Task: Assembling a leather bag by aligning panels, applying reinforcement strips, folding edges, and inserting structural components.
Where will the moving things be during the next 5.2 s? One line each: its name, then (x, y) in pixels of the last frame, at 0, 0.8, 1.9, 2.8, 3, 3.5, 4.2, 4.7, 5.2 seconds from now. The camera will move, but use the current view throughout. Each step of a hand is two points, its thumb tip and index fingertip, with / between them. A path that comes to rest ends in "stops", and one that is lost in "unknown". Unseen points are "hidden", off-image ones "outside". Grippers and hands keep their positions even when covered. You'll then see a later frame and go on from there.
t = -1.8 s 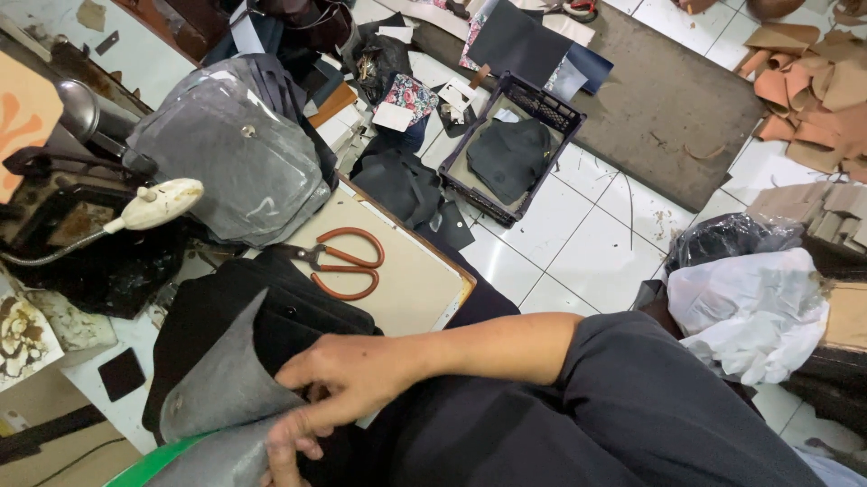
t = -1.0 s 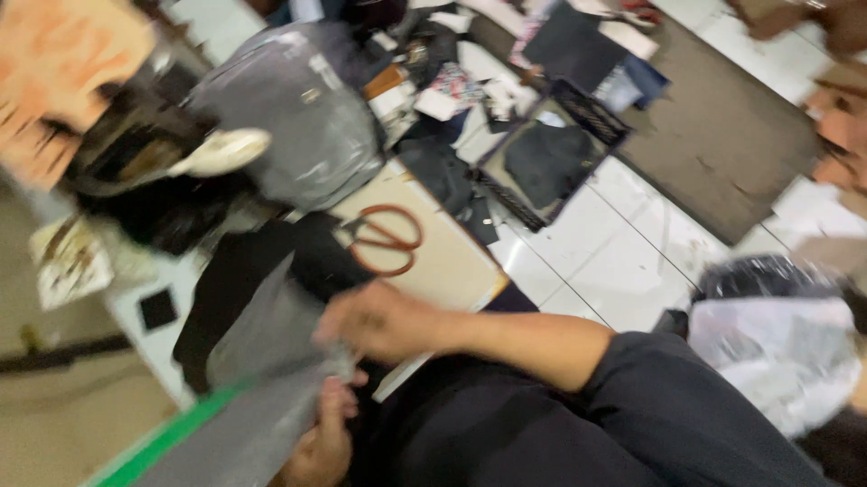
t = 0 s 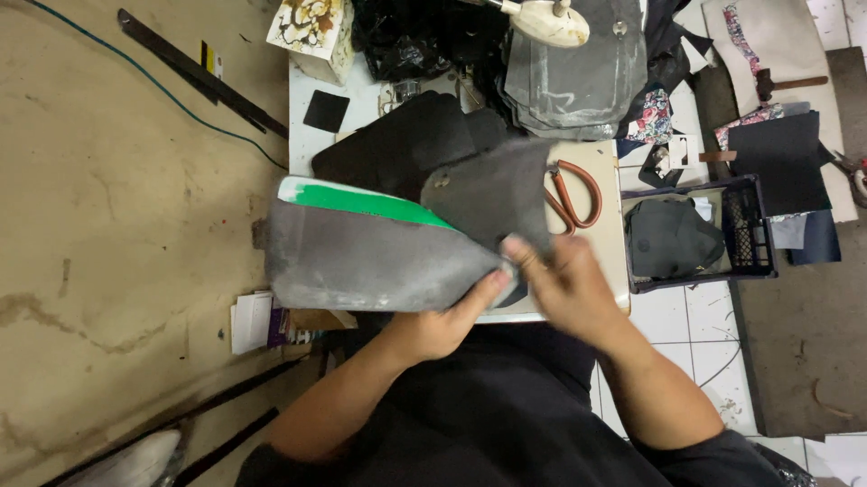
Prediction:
grey panel with green strip: (379, 250) (421, 247) (398, 257) (368, 241) (367, 241) (369, 241) (437, 257) (747, 210) (783, 211)
grey-backed leather panel with snap: (490, 196) (512, 178) (575, 93) (838, 3) outside (614, 27) (600, 32) stops
left hand: (500, 279)/(488, 272) (459, 347)/(467, 263) (409, 328)/(409, 298) (352, 300)/(367, 280) (351, 297)/(368, 283) (355, 289)/(344, 260) (400, 325)/(406, 299) (429, 258)/(430, 241) (402, 242)/(405, 231)
right hand: (522, 243)/(521, 260) (501, 231)/(501, 252) (628, 156)/(617, 150) (816, 50)/(831, 29) outside (583, 109)/(599, 96) (547, 198)/(515, 183) (786, 255)/(801, 250) (770, 268)/(766, 250)

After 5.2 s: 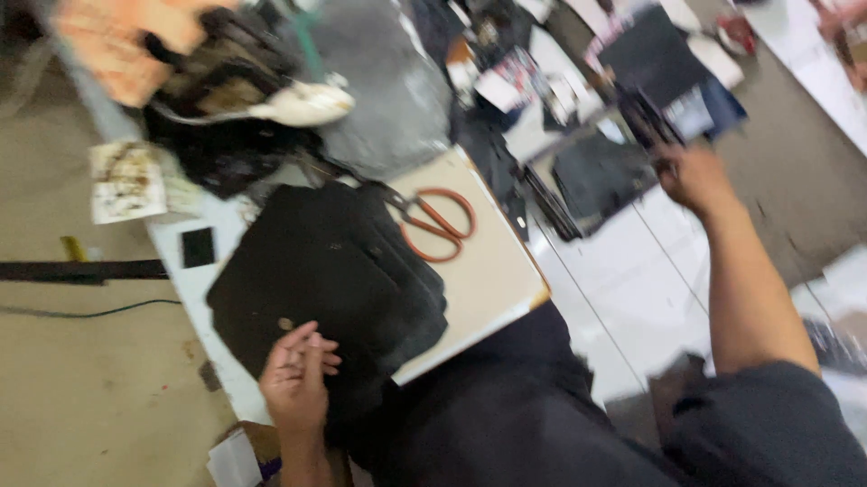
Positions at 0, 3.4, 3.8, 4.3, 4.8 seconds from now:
black leather panel with snap: (298, 277) (306, 295) (350, 282) stops
left hand: (314, 338)/(314, 324) (280, 334)/(264, 310) (315, 337)/(310, 309) (298, 338)/(301, 301) (311, 328)/(302, 303)
right hand: (666, 175)/(657, 160) (358, 292)/(343, 235) (380, 267)/(372, 216) (391, 254)/(381, 214) (386, 271)/(377, 226)

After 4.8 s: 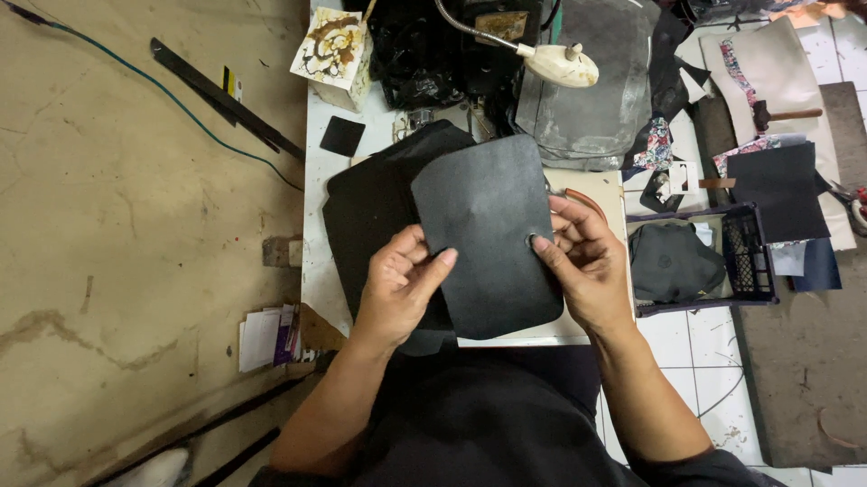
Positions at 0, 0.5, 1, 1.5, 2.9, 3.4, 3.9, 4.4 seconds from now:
black leather panel with snap: (488, 237) (468, 246) (476, 241) (469, 249) (457, 204) (461, 204) (462, 201) (457, 210)
left hand: (450, 254)/(450, 230) (454, 226)/(448, 223) (448, 229)/(448, 226) (464, 258)/(447, 192) (478, 266)/(430, 206) (497, 277)/(439, 212) (490, 283)/(457, 234) (479, 300)/(472, 288)
right hand: (534, 242)/(547, 200) (514, 260)/(532, 218) (522, 250)/(538, 209) (476, 249)/(472, 218) (496, 276)/(490, 263) (493, 281)/(488, 263) (505, 288)/(494, 286) (490, 297)/(482, 292)

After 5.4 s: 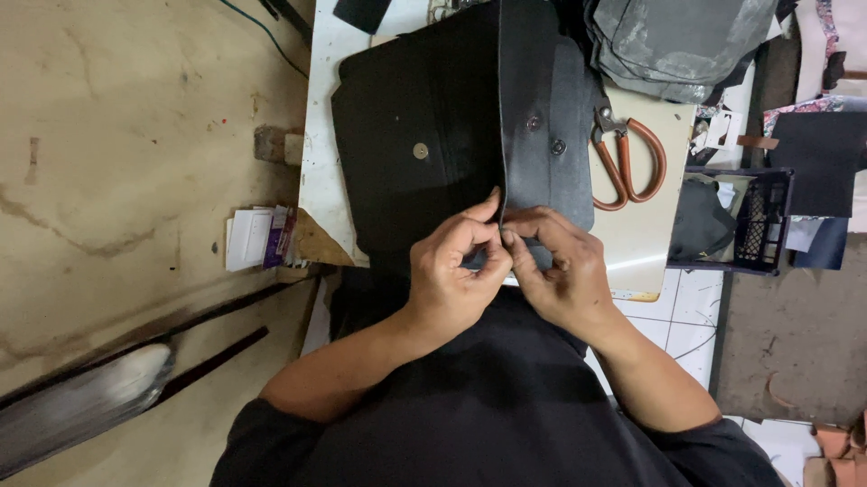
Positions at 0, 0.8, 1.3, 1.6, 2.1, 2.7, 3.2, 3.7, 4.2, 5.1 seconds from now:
black leather panel with snap: (526, 119) (525, 120) (510, 111) (512, 115) (509, 114) (500, 121) (501, 119) (500, 120) (493, 125) (495, 128)
left hand: (498, 236)/(498, 234) (487, 229)/(490, 223) (466, 224)/(468, 219) (455, 224)/(457, 218) (455, 225)/(455, 217) (480, 227)/(479, 217) (473, 229)/(477, 222) (477, 230)/(476, 223) (482, 236)/(485, 225) (487, 233)/(489, 227)
right hand: (509, 233)/(499, 230) (511, 232)/(499, 224) (505, 234)/(494, 226) (500, 242)/(489, 232) (490, 245)/(491, 237) (485, 229)/(481, 226) (485, 227)/(480, 222) (481, 227)/(479, 221) (501, 210)/(497, 209) (498, 232)/(490, 226)

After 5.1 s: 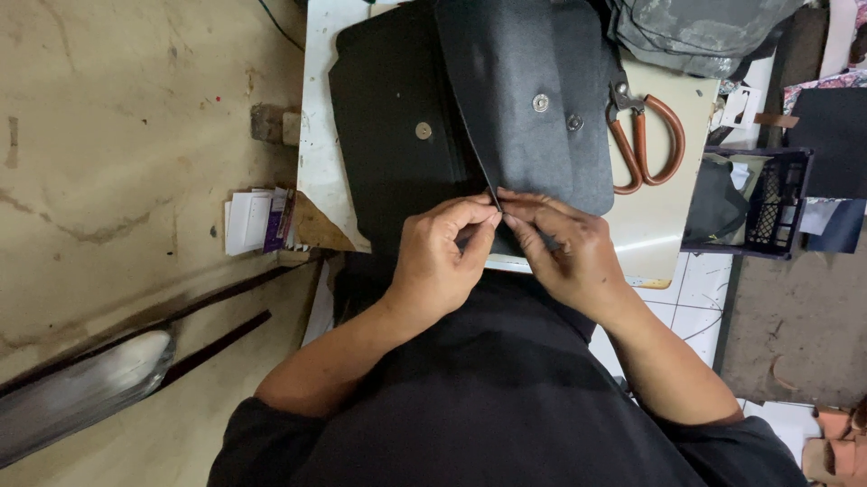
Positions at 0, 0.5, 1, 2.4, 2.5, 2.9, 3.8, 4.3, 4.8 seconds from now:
black leather panel with snap: (504, 106) (505, 103) (500, 104) (511, 97) (514, 97) (513, 95) (525, 92) (531, 92) (517, 100)
left hand: (493, 218)/(496, 211) (495, 219)/(497, 213) (499, 214)/(497, 208) (531, 210)/(526, 229) (535, 214)/(529, 232) (551, 214)/(540, 236) (555, 211)/(545, 227) (570, 220)/(550, 237) (565, 210)/(540, 231)
right hand: (506, 217)/(497, 210) (505, 216)/(504, 209) (506, 208)/(499, 203) (543, 214)/(531, 209) (543, 213)/(535, 210) (554, 206)/(551, 202) (569, 211)/(556, 197) (567, 213)/(570, 205) (572, 207)/(562, 206)

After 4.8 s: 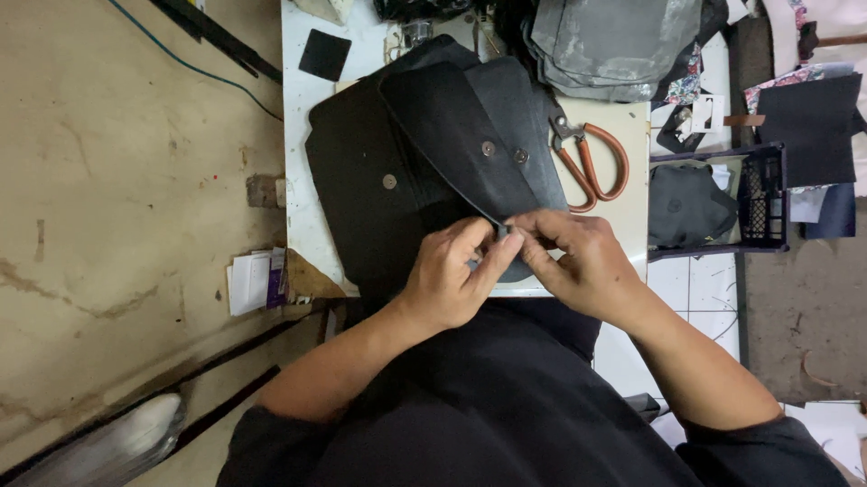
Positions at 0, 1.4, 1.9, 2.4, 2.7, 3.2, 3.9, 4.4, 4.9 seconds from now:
black leather panel with snap: (454, 146) (446, 139) (449, 137) (447, 136) (444, 140) (417, 173) (435, 156) (442, 148) (466, 154)
left hand: (509, 233)/(494, 254) (511, 231)/(502, 253) (509, 232)/(491, 251) (511, 228)/(492, 250) (513, 227)/(501, 249) (503, 229)/(498, 259) (518, 223)/(513, 252) (516, 224)/(516, 250) (492, 245)/(490, 267)
right hand: (519, 229)/(511, 230) (521, 218)/(506, 222) (520, 221)/(508, 222) (519, 224)/(509, 218) (513, 231)/(513, 236) (521, 222)/(527, 226) (513, 212)/(507, 224) (524, 196)/(514, 218) (546, 188)/(544, 144)

